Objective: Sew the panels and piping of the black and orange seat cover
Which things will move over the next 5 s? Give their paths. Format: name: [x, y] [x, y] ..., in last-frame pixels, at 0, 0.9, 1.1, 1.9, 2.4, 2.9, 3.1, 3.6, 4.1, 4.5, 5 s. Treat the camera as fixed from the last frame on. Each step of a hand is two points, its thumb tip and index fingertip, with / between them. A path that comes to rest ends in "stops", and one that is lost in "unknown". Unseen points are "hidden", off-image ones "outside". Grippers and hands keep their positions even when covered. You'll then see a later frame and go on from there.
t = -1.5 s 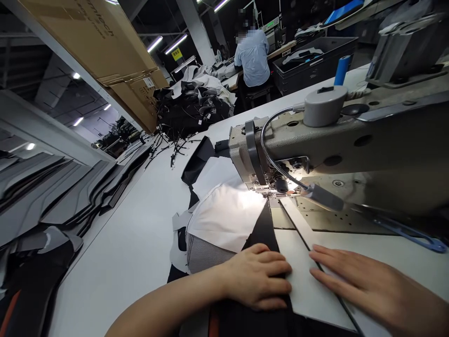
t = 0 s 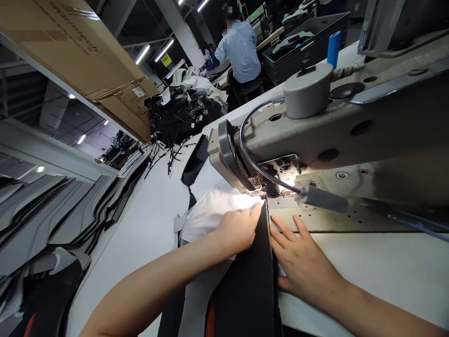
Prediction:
black and orange seat cover: [224, 257] [223, 256] [224, 253] [224, 269] [223, 274] [223, 275] [224, 267] [229, 263] [229, 252] [227, 251] [225, 252]
left hand: [247, 230]/[257, 205] [249, 227]/[266, 207] [253, 222]/[265, 203] [254, 243]/[258, 209] [250, 244]/[258, 209] [248, 245]/[258, 211] [248, 238]/[261, 210] [257, 238]/[262, 215] [259, 221]/[266, 208] [249, 228]/[262, 206] [250, 232]/[261, 207]
right hand: [268, 269]/[258, 237] [275, 264]/[264, 243] [284, 259]/[262, 249] [263, 286]/[248, 268] outside/[247, 285] outside/[254, 284] [274, 324]/[255, 284] [278, 291]/[258, 262] [273, 260]/[256, 244] [256, 275]/[244, 276] [281, 268]/[274, 273]

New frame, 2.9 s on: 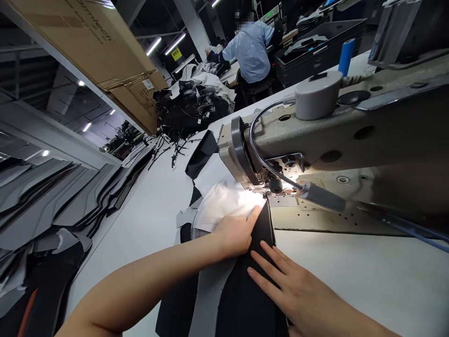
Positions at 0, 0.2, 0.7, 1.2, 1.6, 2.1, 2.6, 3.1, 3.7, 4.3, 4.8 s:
black and orange seat cover: [221, 262] [222, 254] [227, 252] [228, 242] [226, 240] [224, 241] [229, 235] [230, 233] [228, 233] [227, 231] [229, 219]
left hand: [246, 237]/[258, 207] [247, 230]/[261, 206] [256, 231]/[262, 211] [258, 215]/[266, 205] [248, 221]/[262, 203] [249, 225]/[262, 204] [256, 216]/[265, 205] [260, 209]/[257, 216] [253, 213]/[256, 216] [252, 217]/[264, 216] [260, 208]/[265, 211]
right hand: [273, 321]/[249, 272] [266, 309]/[250, 271] [272, 281]/[254, 253] [269, 252]/[254, 237] [252, 264]/[241, 263] [277, 258]/[270, 264] [277, 250]/[258, 238] [278, 242]/[257, 229] [280, 244]/[257, 231] [276, 247]/[258, 238] [273, 229]/[257, 220]

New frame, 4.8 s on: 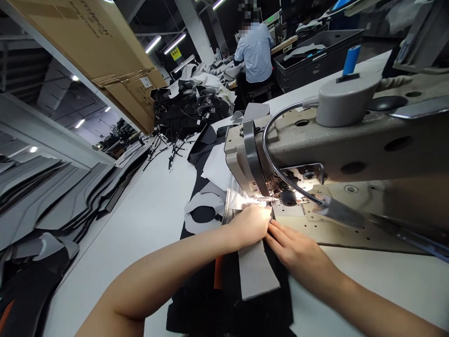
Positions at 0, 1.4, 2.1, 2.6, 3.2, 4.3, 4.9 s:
black and orange seat cover: [232, 229] [228, 224] [224, 221] [225, 215] [226, 209] stops
left hand: [265, 218]/[269, 221] [258, 234]/[270, 228] [264, 236]/[273, 233] [266, 239]/[273, 234] [262, 224]/[266, 222] [260, 220]/[249, 234] [266, 233]/[275, 231]
right hand: [280, 242]/[263, 232] [285, 262]/[273, 252] [278, 265]/[274, 268] [287, 264]/[263, 252] [273, 268]/[283, 277] [232, 295]/[234, 295] [261, 270]/[248, 254]

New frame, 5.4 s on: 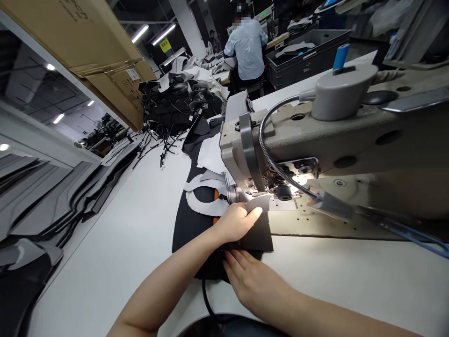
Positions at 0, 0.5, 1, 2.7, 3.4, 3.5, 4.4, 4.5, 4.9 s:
black and orange seat cover: [217, 197] [218, 199] [219, 194] [214, 174] [206, 181] [205, 180] [144, 235] [139, 240] [133, 251]
left hand: [260, 210]/[258, 222] [267, 235]/[267, 223] [267, 222]/[270, 218] unknown
right hand: [235, 283]/[226, 264] [256, 279]/[242, 258] [266, 263]/[247, 249] [232, 259]/[226, 232] [235, 265]/[224, 261] [236, 275]/[225, 274] [244, 278]/[234, 278] [243, 279]/[234, 281] [243, 251]/[221, 242]

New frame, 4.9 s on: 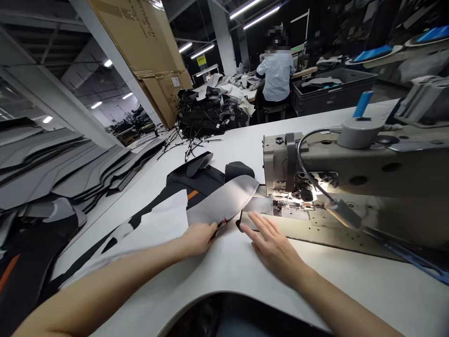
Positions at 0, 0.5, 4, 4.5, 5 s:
black and orange seat cover: [172, 217] [174, 237] [191, 248] [191, 248] [190, 244]
white striped fabric strip: hidden hidden outside [353, 315] [301, 302]
left hand: [212, 240]/[215, 234] [255, 232]/[255, 231] outside [302, 253]/[307, 257] [285, 238]/[296, 232]
right hand: [258, 239]/[241, 227] [252, 230]/[245, 224] unknown

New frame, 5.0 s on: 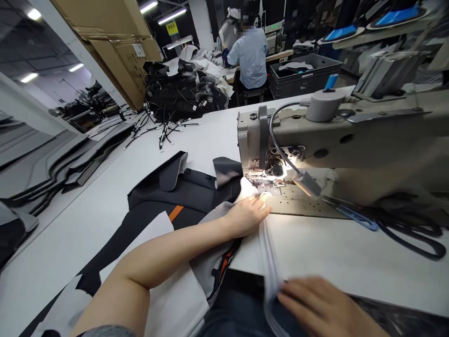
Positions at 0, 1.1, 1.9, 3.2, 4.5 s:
black and orange seat cover: [165, 234] [166, 230] [166, 232] [170, 235] [185, 223]
white striped fabric strip: [270, 267] [264, 245] [262, 242] [269, 242] [274, 244]
left hand: [258, 216]/[267, 209] [241, 216]/[251, 196] [247, 221]/[252, 199] [227, 267]/[242, 223] [249, 221]/[256, 213]

